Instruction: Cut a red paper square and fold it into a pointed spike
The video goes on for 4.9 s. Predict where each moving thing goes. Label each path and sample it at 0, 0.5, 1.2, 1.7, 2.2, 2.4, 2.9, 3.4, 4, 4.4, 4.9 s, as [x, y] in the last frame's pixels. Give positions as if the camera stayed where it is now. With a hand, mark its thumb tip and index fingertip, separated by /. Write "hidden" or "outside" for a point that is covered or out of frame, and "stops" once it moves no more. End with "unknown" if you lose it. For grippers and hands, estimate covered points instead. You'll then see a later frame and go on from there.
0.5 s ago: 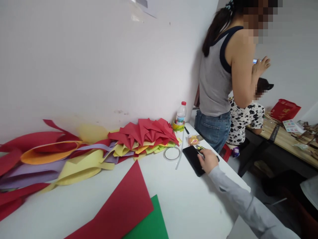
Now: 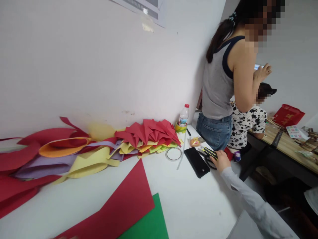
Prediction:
black and yellow utility knife: [209, 153] [166, 186] [162, 187] [166, 186] [156, 173] [160, 175] [164, 174] [162, 181] [165, 187] [165, 192] [167, 194]
right hand: [211, 157]/[214, 155] [174, 188]/[169, 182] [169, 185]/[173, 191] [173, 185]/[181, 190] [164, 174]/[168, 174] [168, 174]/[170, 175] [168, 172]/[175, 176] [168, 193]/[171, 182] [172, 194]/[166, 186] [173, 199]/[165, 190] [176, 200]/[167, 193]

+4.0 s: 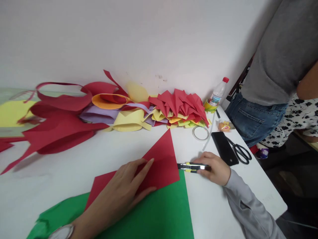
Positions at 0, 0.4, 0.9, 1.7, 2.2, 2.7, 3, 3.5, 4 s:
black and yellow utility knife: [194, 167] [193, 172] [195, 174] [194, 176] [193, 178] [193, 178] [192, 178] [190, 180] [189, 182]
left hand: [152, 186]/[154, 161] [154, 187]/[164, 168] [156, 187]/[163, 164] [156, 188]/[163, 164] [157, 188]/[163, 164] [157, 187]/[163, 164] [157, 187]/[164, 163] [155, 183]/[164, 165] [153, 180]/[163, 166]
right hand: [197, 173]/[191, 163] [196, 177]/[190, 166] [199, 179]/[191, 170] [197, 182]/[189, 170] [196, 185]/[187, 172] [197, 185]/[188, 173] [196, 185]/[188, 172] [195, 187]/[186, 175] [192, 189]/[184, 178]

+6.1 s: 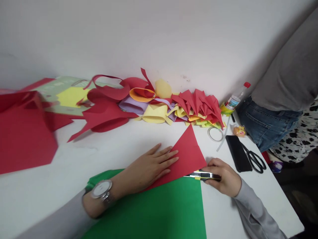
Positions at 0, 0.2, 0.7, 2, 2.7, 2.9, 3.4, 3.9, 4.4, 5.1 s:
black and yellow utility knife: [203, 176] [203, 178] [199, 179] [213, 157] [213, 154] [212, 157] [202, 179] [191, 183] [190, 183] [185, 185]
left hand: [169, 172]/[180, 160] [170, 171]/[181, 160] [170, 171]/[182, 161] [169, 176]/[176, 154] [169, 175]/[164, 158] [170, 176]/[162, 161] [171, 167]/[161, 163] [171, 166]/[176, 151] [172, 167]/[178, 154] [172, 167]/[178, 154]
right hand: [207, 182]/[199, 172] [207, 183]/[198, 173] [203, 186]/[195, 174] [216, 162]/[212, 153] [216, 159]/[213, 150] [214, 162]/[211, 153] [203, 182]/[200, 178] [197, 189]/[191, 176] [197, 190]/[189, 177] [193, 192]/[185, 180]

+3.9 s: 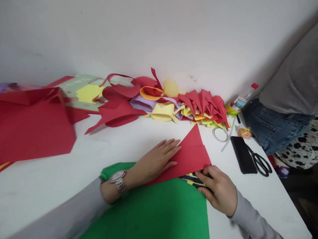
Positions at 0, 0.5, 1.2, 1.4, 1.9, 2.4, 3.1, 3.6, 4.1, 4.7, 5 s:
black and yellow utility knife: [195, 180] [194, 180] [189, 182] [186, 182] [184, 184] [182, 185] [177, 186] [170, 194] [213, 149] [197, 176] [175, 187]
left hand: [176, 162]/[181, 148] [177, 163]/[183, 152] [177, 163]/[182, 151] [178, 163]/[183, 152] [177, 163]/[183, 153] [178, 162]/[183, 152] [178, 162]/[183, 152] [177, 163]/[182, 152] [178, 179]/[172, 156] [175, 156]/[173, 156] [175, 157]/[175, 154]
right hand: [200, 187]/[195, 174] [200, 188]/[194, 174] [197, 189]/[190, 177] [194, 190]/[188, 176] [192, 191]/[186, 178] [189, 193]/[183, 178] [185, 194]/[178, 179] [182, 201]/[174, 188] [218, 156]/[217, 147] [202, 180]/[196, 172] [184, 195]/[177, 180]

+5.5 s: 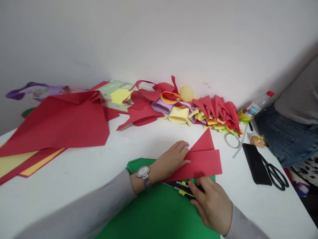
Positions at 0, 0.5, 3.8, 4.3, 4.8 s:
black and yellow utility knife: [184, 189] [186, 194] [267, 157] [266, 152] [264, 161]
red paper offcut strip: [199, 166] [200, 165] hidden hidden [113, 120]
right hand: [194, 199]/[188, 183] [200, 203]/[192, 186] [267, 164]/[271, 167] [263, 159]/[267, 162] [266, 168]/[270, 167]

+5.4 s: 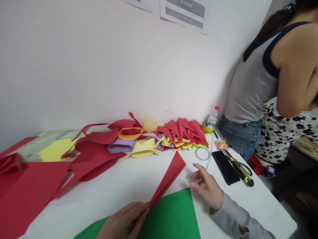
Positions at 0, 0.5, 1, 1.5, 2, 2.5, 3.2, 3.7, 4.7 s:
red paper sheet: [167, 187] [167, 189] [161, 196] [164, 204] [165, 208] [164, 205] [161, 193] [154, 201] [163, 202]
right hand: [191, 184]/[192, 167] [185, 187]/[188, 170] [189, 188]/[195, 189] [191, 193]/[195, 193] [197, 174]/[196, 175] [192, 197]/[181, 187] [206, 217]/[184, 192] [191, 207]/[186, 204] [187, 180]/[193, 188]

